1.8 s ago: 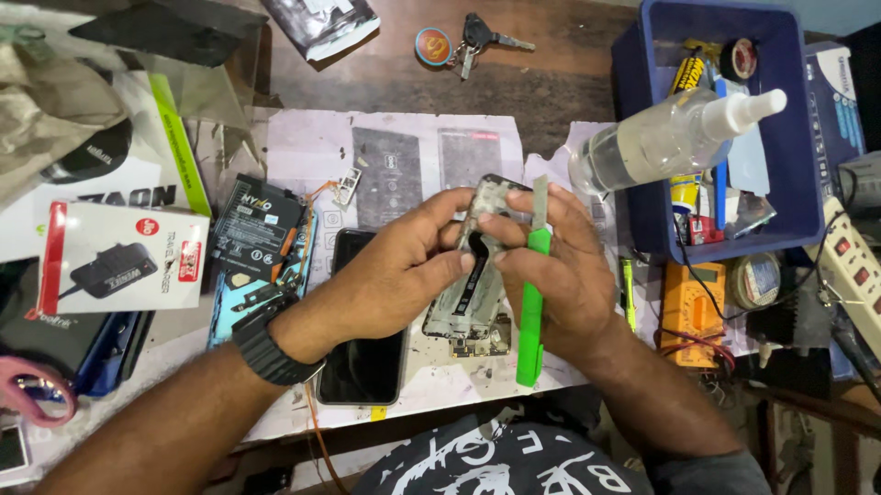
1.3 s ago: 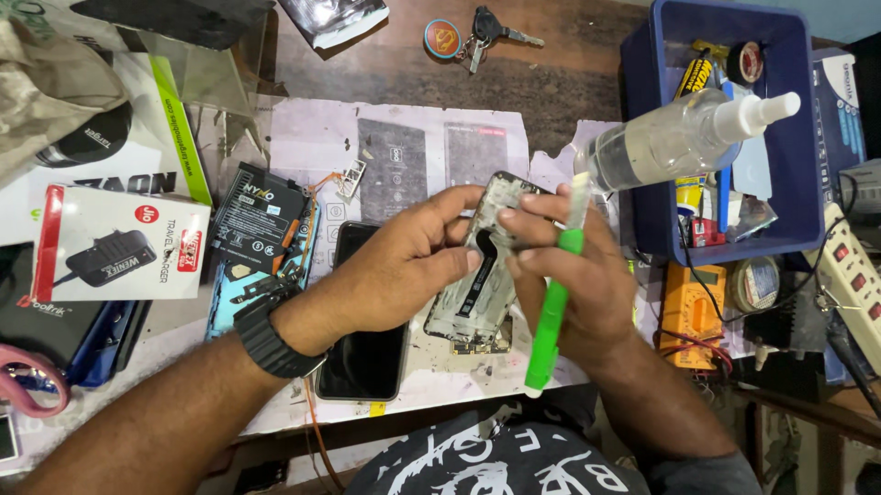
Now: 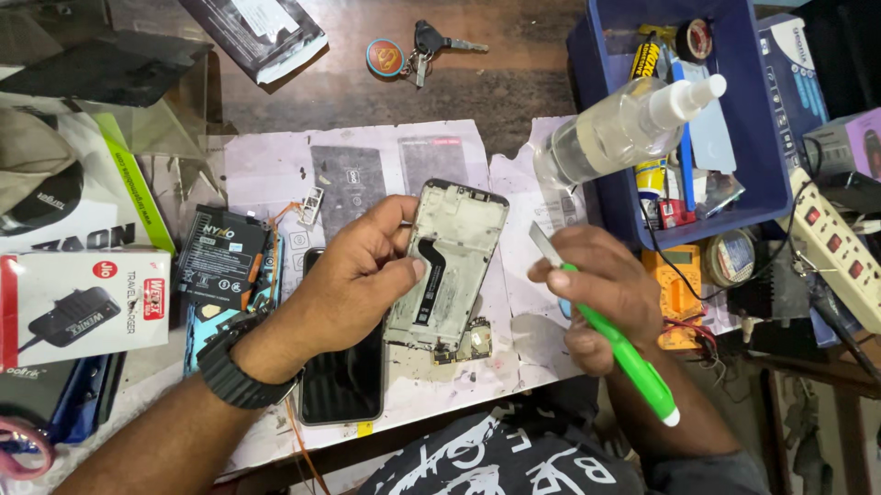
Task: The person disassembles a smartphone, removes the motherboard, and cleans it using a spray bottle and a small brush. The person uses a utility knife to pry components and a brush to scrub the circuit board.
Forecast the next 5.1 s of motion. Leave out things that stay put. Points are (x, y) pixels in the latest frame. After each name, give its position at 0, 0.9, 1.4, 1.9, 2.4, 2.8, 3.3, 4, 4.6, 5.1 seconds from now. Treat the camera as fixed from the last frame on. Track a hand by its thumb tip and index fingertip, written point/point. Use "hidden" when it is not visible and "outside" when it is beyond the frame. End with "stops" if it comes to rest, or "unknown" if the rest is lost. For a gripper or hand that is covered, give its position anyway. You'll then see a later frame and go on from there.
silver phone frame with black ribbon cable: (447, 267) (410, 237) (405, 234) (418, 238) (383, 216) (398, 219) (344, 181) (433, 230) (457, 245) (467, 226)
green utility knife: (614, 337) (532, 310) (512, 271) (512, 271) (512, 271) (522, 276) (546, 243) (526, 235) stops
left hand: (421, 269)/(446, 224) (387, 233)/(391, 216) (378, 223)/(372, 233) (390, 236)/(396, 222) (355, 198)/(347, 195) (379, 213)/(357, 138) (315, 189)/(257, 97) (413, 215)/(410, 159) (414, 220)/(417, 183) (464, 288)/(452, 254)
right hand: (577, 332)/(558, 273) (512, 289)/(494, 280) (526, 281)/(519, 273) (484, 370)/(484, 311) (479, 369)/(481, 330) (525, 305)/(534, 273) (544, 262)/(555, 232) (482, 353)/(488, 317) (471, 368)/(468, 320) (497, 367)/(502, 342)

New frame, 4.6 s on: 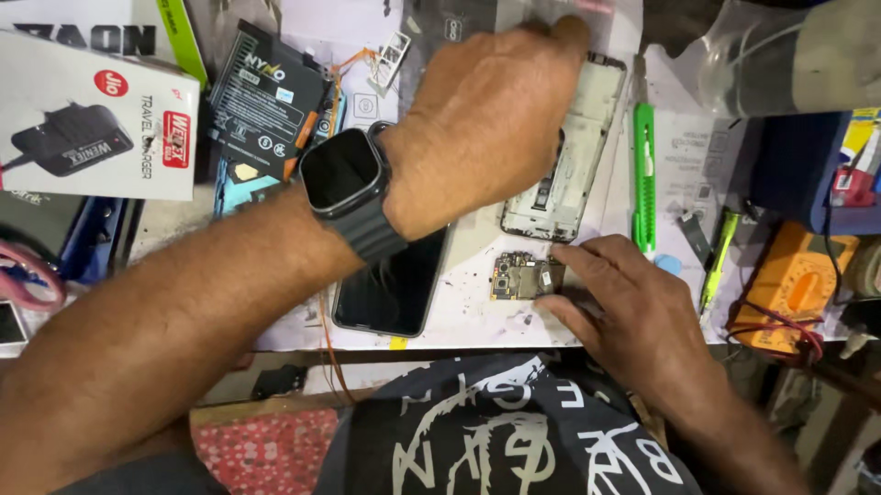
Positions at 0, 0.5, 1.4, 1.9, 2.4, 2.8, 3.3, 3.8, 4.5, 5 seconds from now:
silver phone frame with black ribbon cable: (575, 148) (633, 122) stops
phone motherboard: (527, 276) (542, 279) (599, 195) (565, 171) (560, 134) (565, 118) (571, 166) (560, 163) (542, 149) (541, 121)
clear spray bottle: (798, 66) (798, 66) (798, 66) (798, 66) (864, 53) (846, 77) (805, 67) (629, 316) (668, 314) (657, 286)
left hand: (533, 99)/(556, 42) (584, 212)/(573, 160) (607, 155)/(619, 129) (567, 77)/(640, 143) (556, 32)/(669, 84) (568, 10)/(682, 61) (573, 44)/(688, 120) (558, 45)/(670, 126) (546, 26)/(647, 116) (551, 33)/(611, 76)
right hand: (541, 303)/(557, 248) (567, 307)/(583, 281) (570, 248)/(630, 218) outside (847, 115)/outside (864, 125)/outside (815, 84)/outside (827, 411)/(765, 236) (880, 429)/outside (684, 332)/(812, 285)

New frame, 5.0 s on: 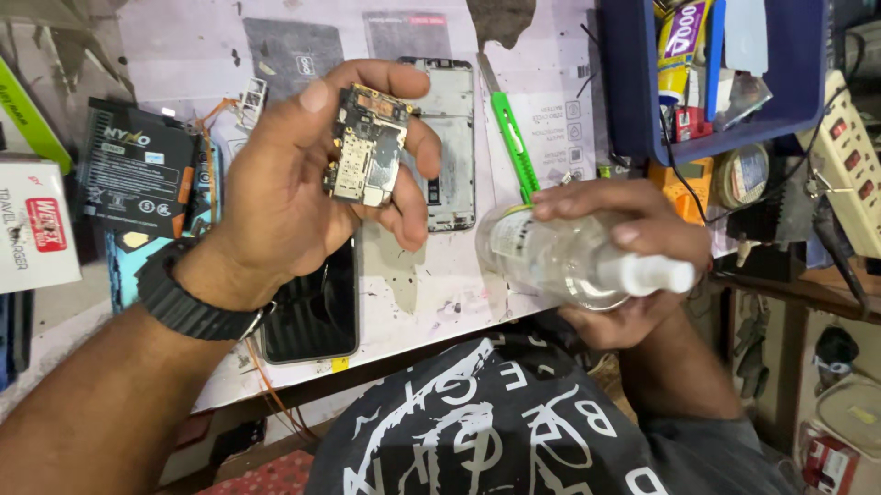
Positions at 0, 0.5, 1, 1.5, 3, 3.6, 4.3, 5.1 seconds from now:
phone motherboard: (369, 146) (379, 171) (385, 181) (390, 188) (422, 190) (414, 187) (401, 185) (406, 190)
clear spray bottle: (571, 257) (550, 269) (496, 247) (488, 250) (522, 237) (511, 239) (498, 244) (522, 213)
left hand: (320, 76)/(416, 93) (324, 88)/(453, 130) (329, 81)/(463, 131) (338, 88)/(466, 157) (376, 107)/(479, 159) (374, 100)/(473, 159) (344, 91)/(464, 152) (349, 97)/(464, 155)
right hand: (554, 297)/(624, 229) (524, 316)/(656, 171) (460, 285)/(466, 172) (456, 281)/(455, 176) (479, 262)/(494, 163) (472, 262)/(489, 161) (463, 268)/(474, 175) (470, 232)/(512, 132)

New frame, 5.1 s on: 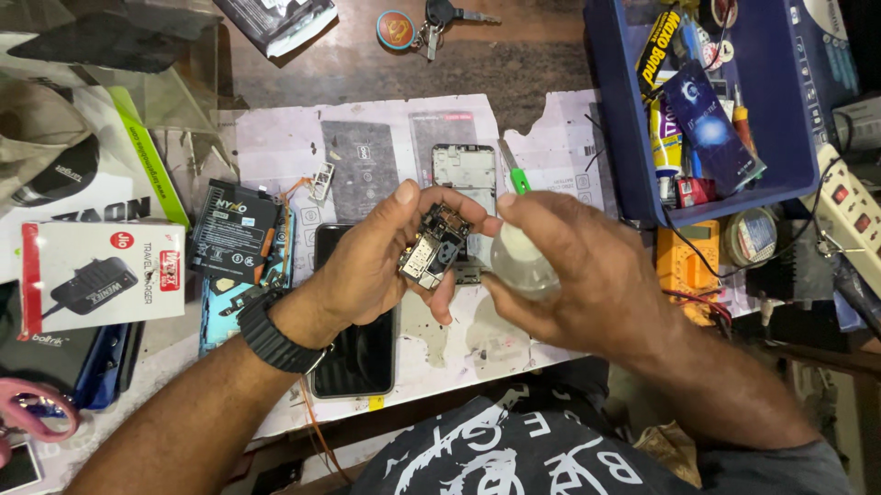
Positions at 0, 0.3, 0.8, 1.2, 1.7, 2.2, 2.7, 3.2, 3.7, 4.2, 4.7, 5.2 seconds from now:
phone motherboard: (435, 246) (436, 245) (428, 237) (429, 236) (418, 216) (434, 218) (443, 222) (454, 223) (459, 227) (460, 231) stops
clear spray bottle: (523, 261) (513, 268) (536, 282) (519, 289) (557, 282) (535, 280) (519, 273) (511, 270) (519, 260) stops
left hand: (397, 179)/(482, 221) (403, 176)/(488, 220) (390, 168)/(476, 207) (386, 165)/(478, 204) (394, 172)/(470, 181) (443, 198)/(453, 188) (398, 172)/(466, 178) (411, 177)/(473, 180) (413, 182)/(475, 187) (418, 184)/(482, 192) stops
right hand: (486, 280)/(513, 202) (488, 287)/(493, 209) (497, 307)/(521, 227) (495, 314)/(484, 229) (516, 318)/(553, 220) (501, 315)/(512, 223) (499, 300)/(491, 211) (486, 295)/(488, 214) (497, 281)/(497, 200) (488, 282)/(488, 195) (493, 276)/(493, 201) (496, 279)/(496, 201)

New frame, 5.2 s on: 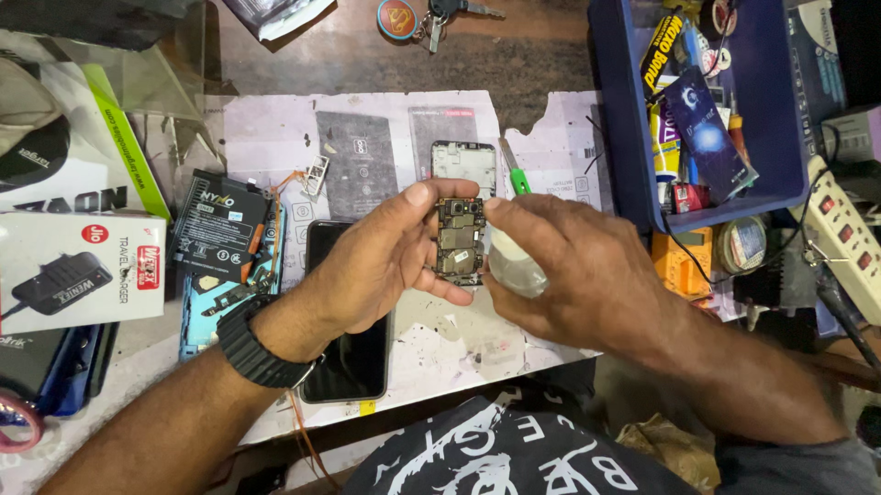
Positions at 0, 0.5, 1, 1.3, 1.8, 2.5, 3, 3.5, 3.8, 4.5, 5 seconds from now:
green utility knife: (518, 180) (518, 180) (518, 180) (518, 180) (518, 180) (518, 180) (518, 180) (518, 180) (518, 180) (641, 232) (564, 271)
phone motherboard: (460, 239) (459, 237) (456, 234) (449, 230) (453, 229) (455, 230) (453, 229) (443, 215) (438, 209) (438, 197) (441, 208)
clear spray bottle: (516, 264) (524, 266) (536, 269) (524, 296) (522, 284) (542, 269) (740, 163) (618, 131) stops
left hand: (414, 184)/(480, 197) (411, 184)/(476, 193) (408, 182)/(472, 188) (393, 176)/(465, 187) (400, 176)/(470, 184) (402, 176)/(471, 187) (431, 202)/(466, 183) (410, 178)/(466, 187) (401, 181)/(458, 183) (415, 168)/(460, 172) (421, 174)/(460, 184)
right hand: (494, 284)/(496, 206) (496, 287)/(503, 208) (507, 290)/(518, 208) (498, 321)/(498, 243) (490, 310)/(498, 229) (517, 295)/(527, 209) (670, 155)/(845, 68) (619, 161)/(764, 110) (573, 260)/(582, 238) (626, 265)/(610, 240) (567, 308)/(595, 251)

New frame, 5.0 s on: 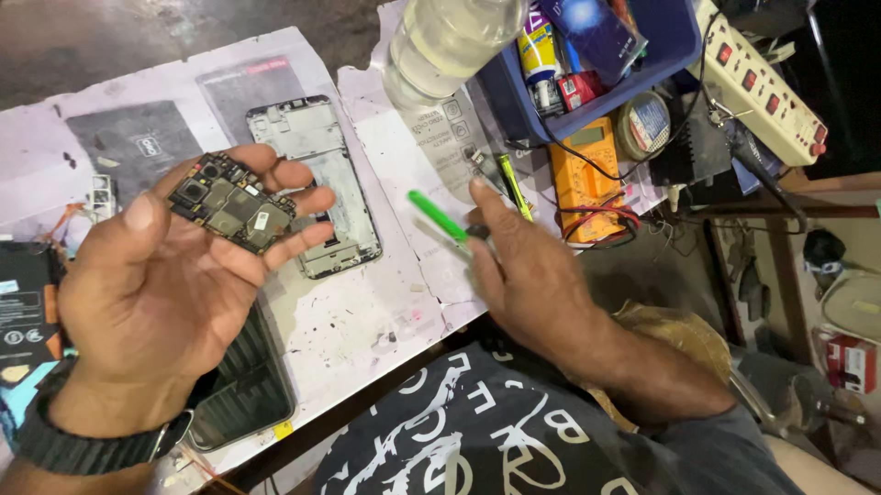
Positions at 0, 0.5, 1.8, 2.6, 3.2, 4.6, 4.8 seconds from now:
green utility knife: (440, 220) (479, 191) stops
phone motherboard: (233, 202) (233, 191) (219, 211) (196, 220) (205, 215) (195, 222) (204, 227)
dark blue printed packet: (595, 30) (595, 30) (595, 30) outside outside stops
left hand: (149, 177)/(267, 156) (100, 157)/(256, 132) (113, 145)/(254, 160) (69, 202)/(236, 170) (98, 190)/(256, 161) (64, 171)/(249, 158) (56, 162)/(270, 167)
right hand: (473, 250)/(481, 179) (493, 241)/(495, 206) (524, 227)/(525, 208) outside outside (586, 115)/(579, 77) (435, 234)/(389, 197)

